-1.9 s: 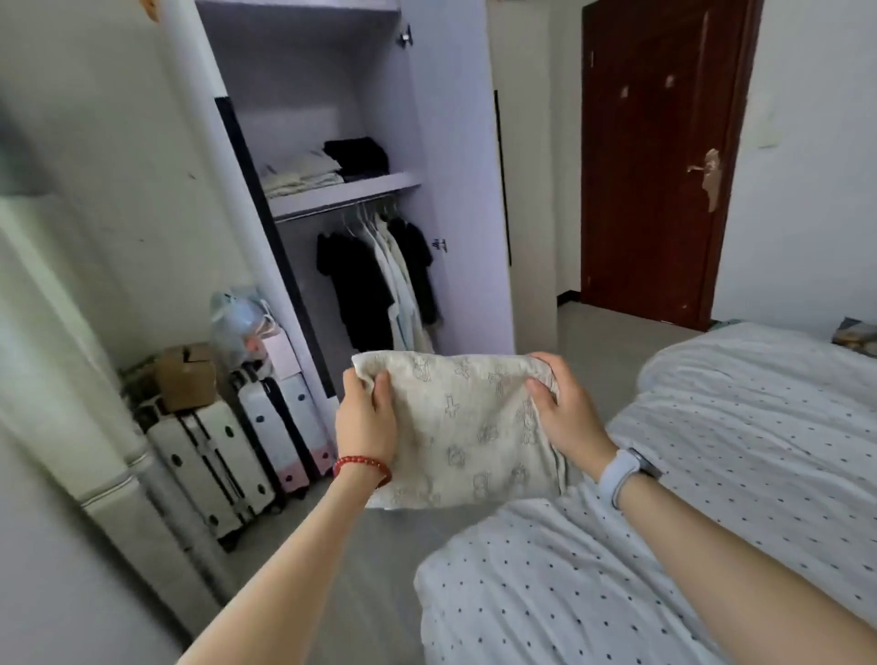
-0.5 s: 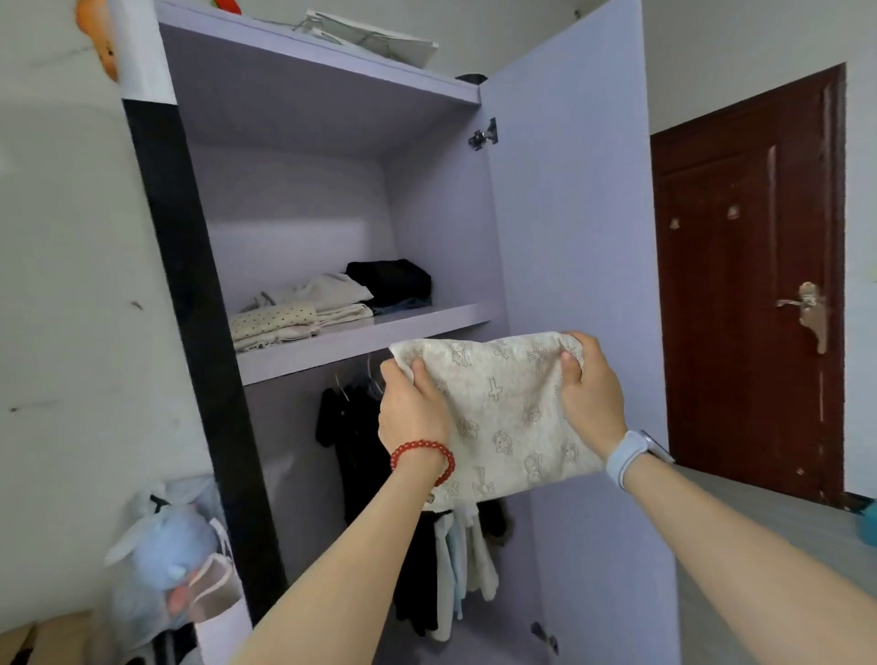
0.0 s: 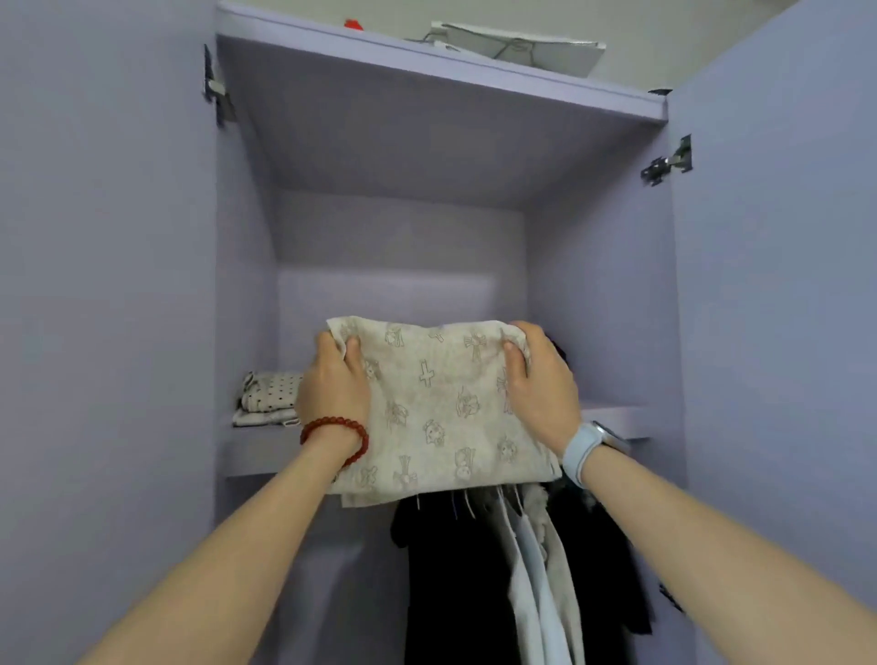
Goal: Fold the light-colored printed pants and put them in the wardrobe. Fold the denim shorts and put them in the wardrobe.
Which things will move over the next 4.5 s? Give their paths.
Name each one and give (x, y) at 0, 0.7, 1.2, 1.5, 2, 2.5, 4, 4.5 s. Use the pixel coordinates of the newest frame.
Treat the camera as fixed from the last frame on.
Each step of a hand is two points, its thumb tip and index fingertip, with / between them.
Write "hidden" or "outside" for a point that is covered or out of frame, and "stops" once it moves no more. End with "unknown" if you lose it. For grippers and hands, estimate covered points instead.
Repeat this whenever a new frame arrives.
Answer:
light-colored printed pants: (437, 409) (327, 365) (326, 372) (331, 367) (379, 390) hidden hidden hidden
left hand: (347, 333)/(339, 354) (278, 318)/(267, 297) (311, 372)/(301, 362) (304, 366)/(292, 352) outside/(280, 653) unknown
right hand: (508, 340)/(500, 326) (357, 328)/(364, 331) (338, 366)/(335, 356) (349, 362)/(345, 354) (359, 601)/(338, 599) unknown

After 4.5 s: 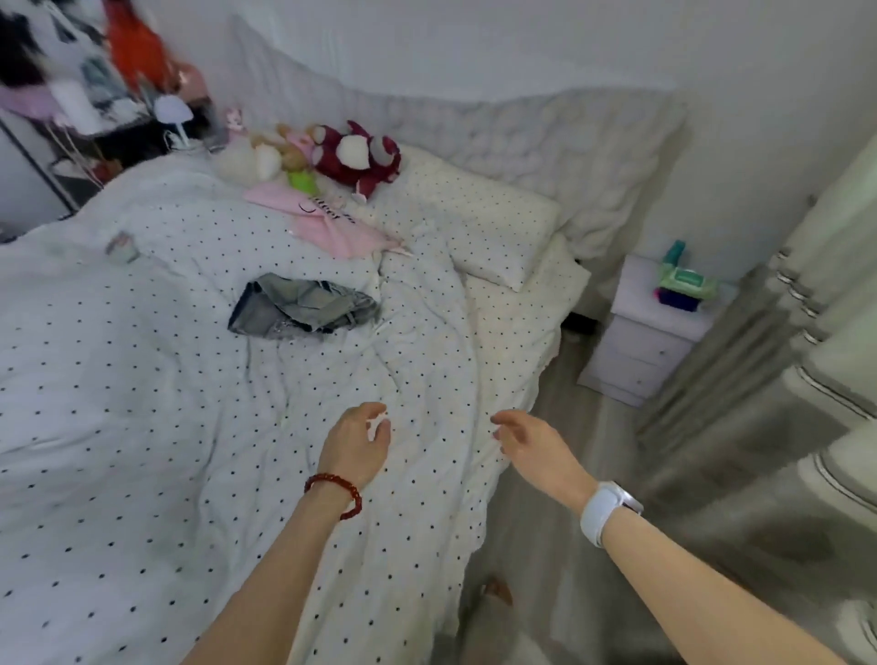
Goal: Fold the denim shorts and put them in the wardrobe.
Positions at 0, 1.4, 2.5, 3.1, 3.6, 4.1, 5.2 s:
denim shorts: (299, 306) (312, 248) (401, 422) (386, 429) (374, 475) (375, 466) outside
left hand: (385, 420)/(384, 406) (297, 197)/(297, 199) (336, 464)/(310, 488) (326, 466)/(320, 473) (334, 481)/(320, 498) (319, 459)/(342, 468) unknown
right hand: (503, 425)/(488, 418) (361, 262)/(349, 226) (393, 354)/(398, 349) (363, 383)/(357, 378) (379, 447)/(358, 443) (370, 437)/(369, 420) outside

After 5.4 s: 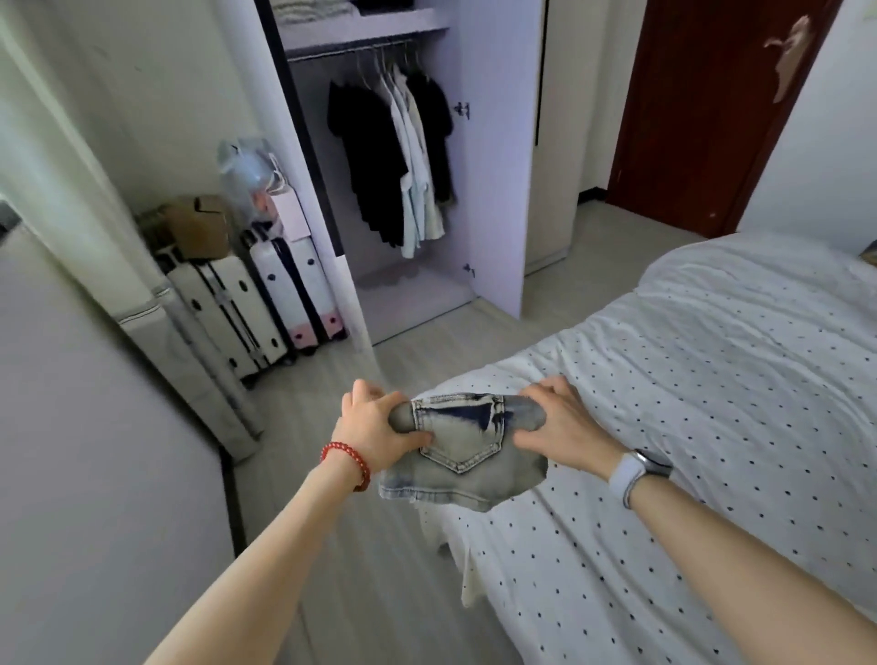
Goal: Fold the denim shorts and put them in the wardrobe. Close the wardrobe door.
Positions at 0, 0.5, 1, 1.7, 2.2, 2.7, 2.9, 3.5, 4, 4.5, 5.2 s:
denim shorts: (463, 448) (383, 289) (383, 178) (407, 85) (380, 16) (348, 5) (347, 20) (350, 15) (331, 14) stops
plain pale wardrobe door: (493, 144) (493, 144) (493, 144) (493, 144) (493, 144) (493, 144) (493, 144) (493, 144) (493, 144) (493, 144) (471, 15)
left hand: (435, 437)/(412, 406) (329, 253)/(299, 236) (336, 132)/(328, 129) (366, 50)/(362, 48) outside outside outside (348, 0)/outside (423, 39)/(419, 27) (502, 46)/(504, 29) (460, 35)/(466, 15)
right hand: (515, 434)/(513, 407) (398, 244)/(423, 217) (394, 140)/(399, 127) (417, 51)/(432, 41) (394, 2)/outside outside outside outside (454, 34)/(447, 30) (535, 47)/(546, 27) (476, 76)/(465, 52)

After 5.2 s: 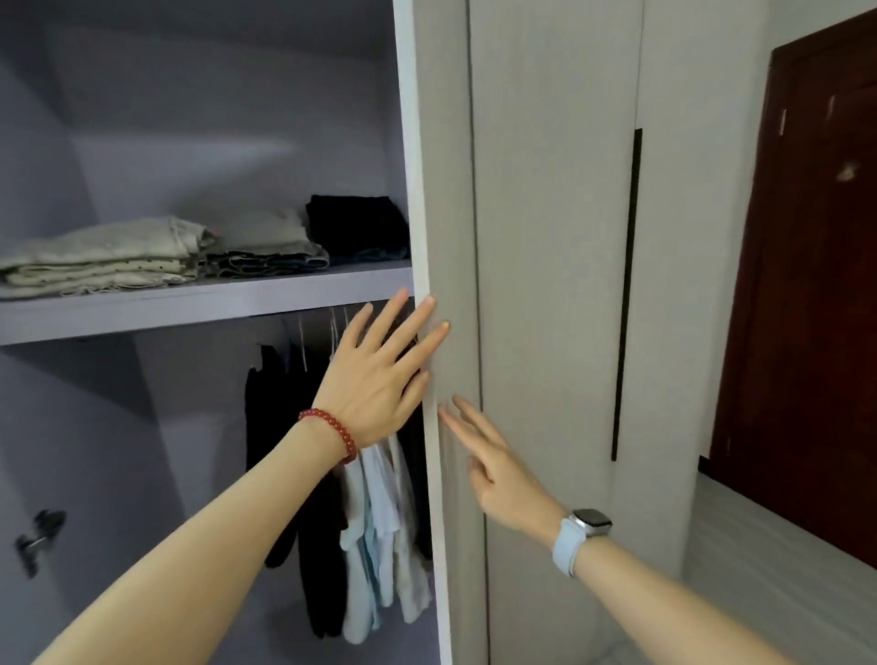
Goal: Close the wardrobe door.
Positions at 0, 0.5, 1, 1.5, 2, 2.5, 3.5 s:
plain pale wardrobe door: (449, 329) (367, 287) (356, 272) (239, 398) stops
wardrobe door with black handle: outside outside outside outside outside outside (74, 310)
left hand: (421, 366)/(440, 319) (263, 354)/(272, 317) (263, 334)/(271, 290) (114, 470)/(122, 454) outside outside (235, 390)/(233, 329)
right hand: (470, 455)/(439, 397) (363, 421)/(312, 373) (325, 384)/(293, 353) (242, 477)/(219, 469) outside outside (270, 402)/(268, 359)

